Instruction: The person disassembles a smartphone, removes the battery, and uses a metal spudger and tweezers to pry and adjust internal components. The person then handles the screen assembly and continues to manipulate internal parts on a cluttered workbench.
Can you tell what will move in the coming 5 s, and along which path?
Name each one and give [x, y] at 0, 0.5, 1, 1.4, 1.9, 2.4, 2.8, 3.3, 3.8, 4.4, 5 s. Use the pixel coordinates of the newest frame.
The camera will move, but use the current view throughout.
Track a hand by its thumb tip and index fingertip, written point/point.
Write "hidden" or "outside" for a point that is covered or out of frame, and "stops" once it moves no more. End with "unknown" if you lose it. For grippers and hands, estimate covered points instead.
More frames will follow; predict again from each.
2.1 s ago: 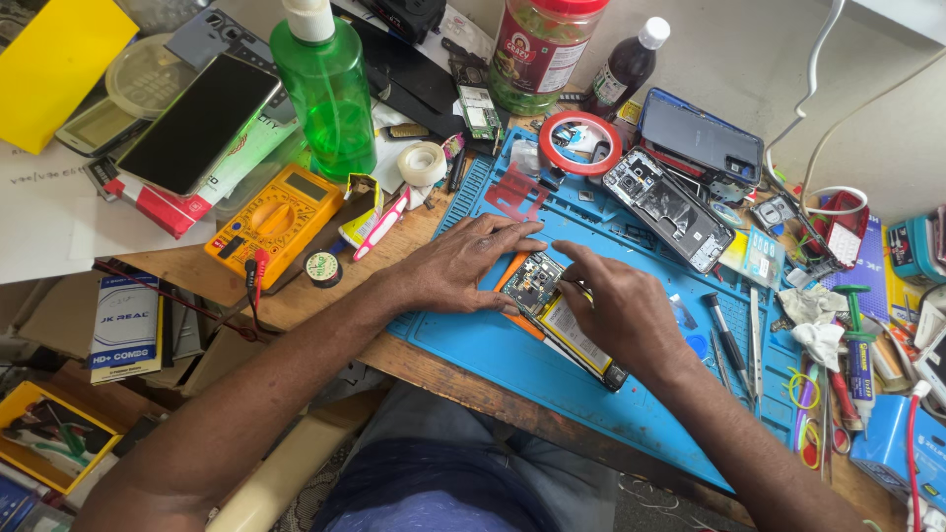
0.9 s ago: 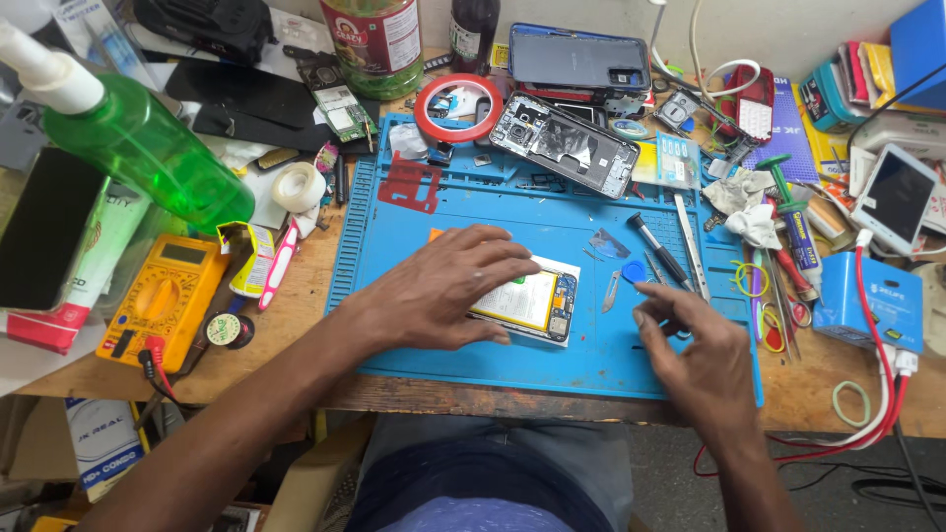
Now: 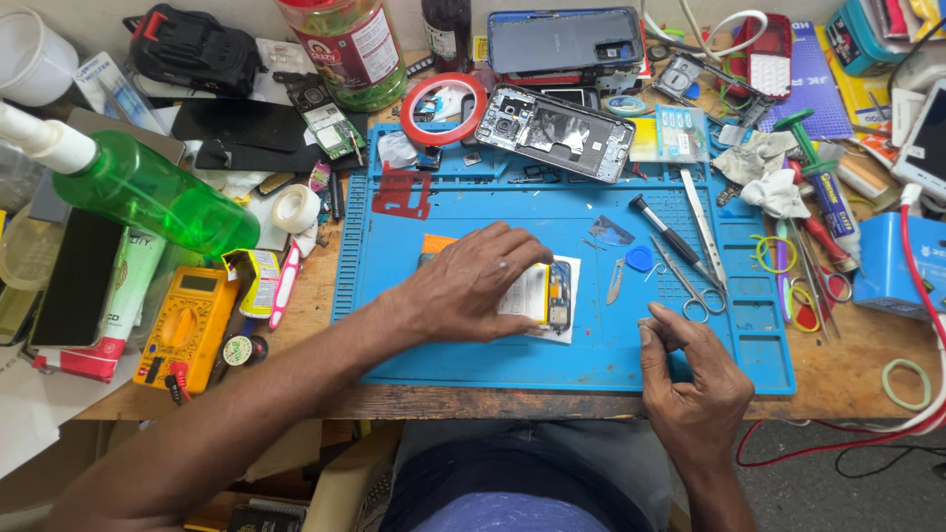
opened smartphone with exposed battery: [500, 291] [492, 287] [494, 290] [486, 285] [495, 286] [482, 288] stops
long metal tweezers: [702, 226] [702, 226] [702, 226] [698, 208] [826, 246] [657, 255] [649, 253] [652, 253] [661, 269] [653, 268] [654, 241]
small blue charging circuit board: [559, 296] [543, 285] [546, 293] [538, 287] stops
left hand: [536, 336]/[549, 263] [511, 333]/[534, 240] [507, 335]/[531, 256] [501, 326]/[525, 247] [510, 327]/[533, 251] [505, 328]/[525, 255] [504, 327]/[525, 253] [505, 325]/[526, 250] [506, 322]/[523, 246] [506, 321]/[522, 241] [505, 327]/[525, 251]
right hand: [645, 336]/[657, 307] [689, 300]/[693, 271] [713, 286]/[710, 266] [706, 238]/[708, 206] [828, 232]/[832, 216] [619, 263]/[670, 227] [610, 262]/[659, 227] [611, 265]/[663, 231] [619, 271]/[672, 248] [620, 269]/[661, 248] [629, 241]/[674, 220]

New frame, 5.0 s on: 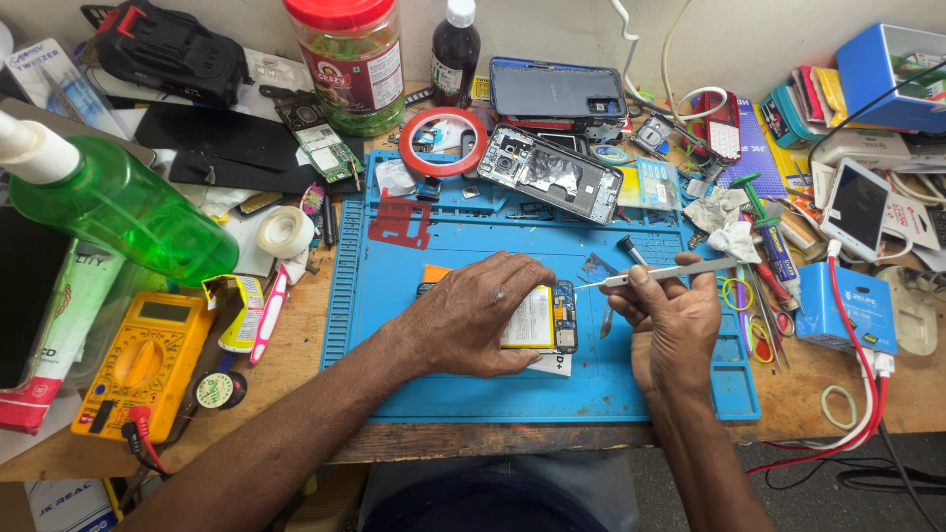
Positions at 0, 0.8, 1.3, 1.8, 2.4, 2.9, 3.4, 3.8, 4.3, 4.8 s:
long metal tweezers: [659, 273] [634, 215] [736, 260] [692, 320] [641, 290] stops
left hand: [528, 358]/[550, 283] [523, 363]/[548, 294] [527, 363]/[547, 285] [547, 330]/[547, 274] [535, 379]/[533, 292] stops
right hand: [639, 273]/[675, 255] [607, 216]/[643, 194] [707, 248]/[758, 239] [672, 313]/[701, 277] [568, 331]/[564, 291] [562, 314]/[545, 272] [563, 308]/[544, 257] [558, 301]/[538, 254] [561, 303]/[538, 252] [570, 318]/[545, 265]

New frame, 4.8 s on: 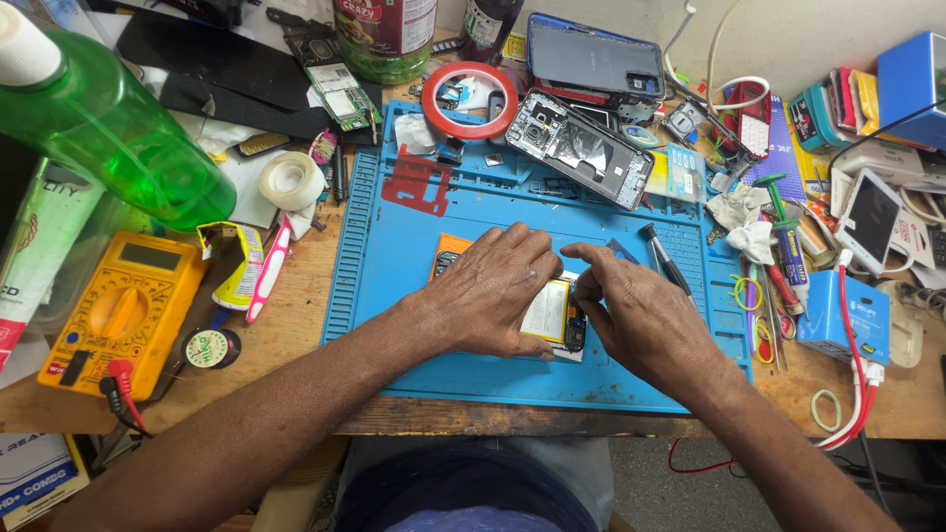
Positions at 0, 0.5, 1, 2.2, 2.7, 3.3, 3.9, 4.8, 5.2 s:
opened smartphone with exposed battery: [513, 301] [512, 301] [515, 301] [533, 310] stops
left hand: [542, 365]/[542, 279] [543, 363]/[543, 281] [548, 354]/[570, 312] [572, 317]/[574, 311] [556, 306]/[596, 324] [547, 306]/[573, 301] [548, 296]/[575, 308] [565, 299]/[563, 299] [567, 302]/[565, 293]
right hand: [586, 309]/[569, 252] [581, 298]/[566, 241] [626, 348]/[650, 305] [653, 364]/[703, 341] stops

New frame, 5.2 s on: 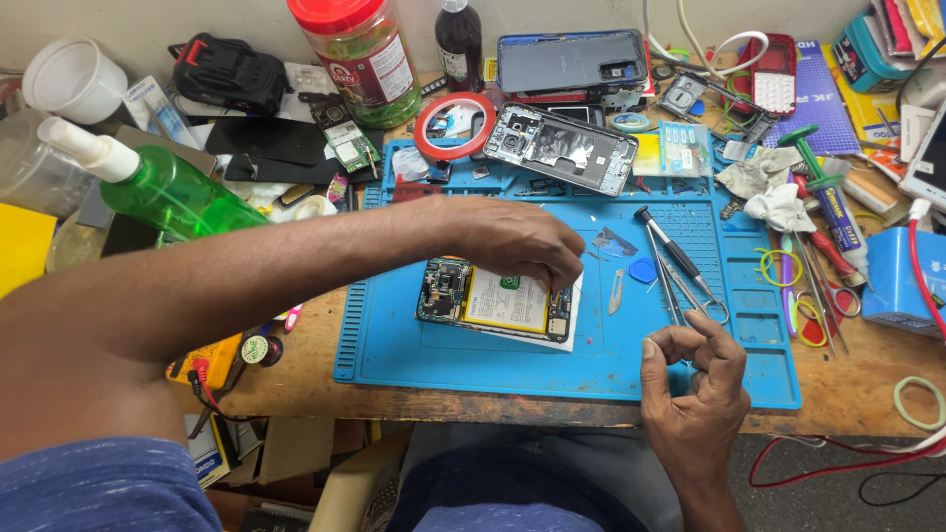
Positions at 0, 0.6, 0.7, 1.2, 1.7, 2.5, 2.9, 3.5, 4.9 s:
long metal tweezers: [662, 276] [662, 276] [662, 276] [662, 276] [662, 276] [746, 258] [702, 301] [677, 301] [695, 307]
left hand: [545, 294]/[541, 286] [501, 282]/[557, 301] [499, 281]/[557, 299] [496, 306]/[547, 309] [510, 304]/[558, 276] [523, 352]/[547, 267] [529, 342]/[544, 267] [527, 348]/[545, 267] [524, 349]/[542, 274]
right hand: [648, 347]/[692, 315] [646, 348]/[688, 317] [646, 349]/[688, 318] [646, 350]/[686, 319] [642, 343]/[672, 310] [730, 300]/[741, 256] [669, 316]/[703, 269] [620, 318]/[673, 265] [649, 307]/[693, 291]

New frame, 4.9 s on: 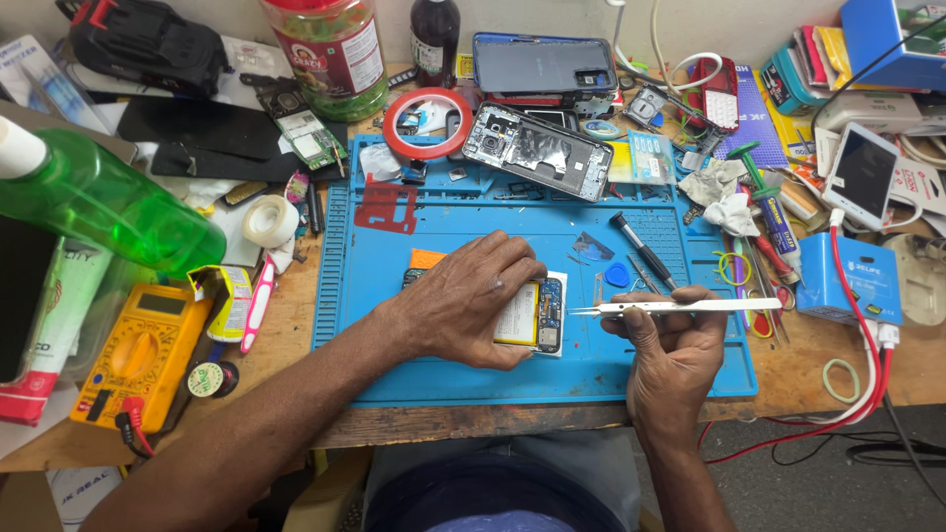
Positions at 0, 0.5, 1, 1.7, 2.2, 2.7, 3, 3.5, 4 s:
opened smartphone with exposed battery: [488, 309] [491, 311] [485, 308] [487, 308] [487, 307] [488, 306] [492, 311] [494, 278] [495, 289]
long metal tweezers: [677, 307] [678, 317] [655, 336] [669, 304] [670, 319] [682, 330] [644, 316] [745, 329] [558, 445]
left hand: [519, 355]/[535, 278] [519, 354]/[538, 276] [515, 353]/[534, 276] [517, 352]/[535, 272] [521, 348]/[535, 268] [526, 347]/[538, 267] [532, 352]/[541, 269] [540, 311]/[541, 239] [537, 327]/[529, 258]
right hand: [637, 309]/[673, 293] [623, 319]/[665, 303] [592, 335]/[633, 313] [621, 308]/[659, 293] [635, 319]/[665, 306] [638, 325]/[674, 316] [633, 314]/[652, 301] [738, 318]/[759, 301] [557, 462]/[556, 452]

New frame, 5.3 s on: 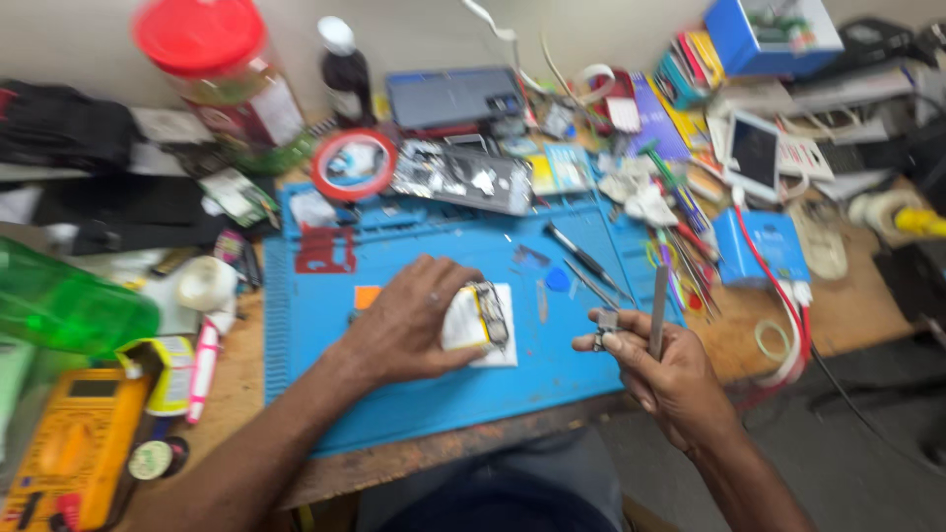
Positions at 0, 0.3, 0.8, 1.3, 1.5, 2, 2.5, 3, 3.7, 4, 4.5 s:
opened smartphone with exposed battery: [439, 321] [432, 333] [434, 337] [436, 325] [436, 323] [430, 320] [429, 323] [429, 323] [383, 267] [393, 248] [403, 236]
long metal tweezers: [658, 313] [571, 206] [581, 193] [499, 297] [492, 305] [486, 319] [487, 313] [510, 273] [570, 260] hidden hidden
small blue charging circuit board: [603, 328] [539, 231] hidden hidden hidden hidden hidden hidden hidden hidden hidden
left hand: [477, 353]/[477, 285] [472, 359]/[491, 292] [482, 364]/[477, 286] [474, 365]/[465, 295] [471, 367]/[461, 297] [467, 366]/[459, 293] [465, 365]/[457, 295] [466, 363]/[469, 264] [343, 226]/[385, 192] [338, 200]/[373, 195] [234, 212]/[344, 165]
right hand: [615, 339]/[597, 327] [550, 240]/[554, 232] [564, 214]/[565, 223] [515, 302]/[499, 286] [513, 302]/[496, 290] [506, 301]/[508, 295] [508, 311]/[495, 291] [503, 289]/[495, 281] [588, 278]/[580, 254] [487, 306]/[493, 246] [455, 326]/[471, 212]

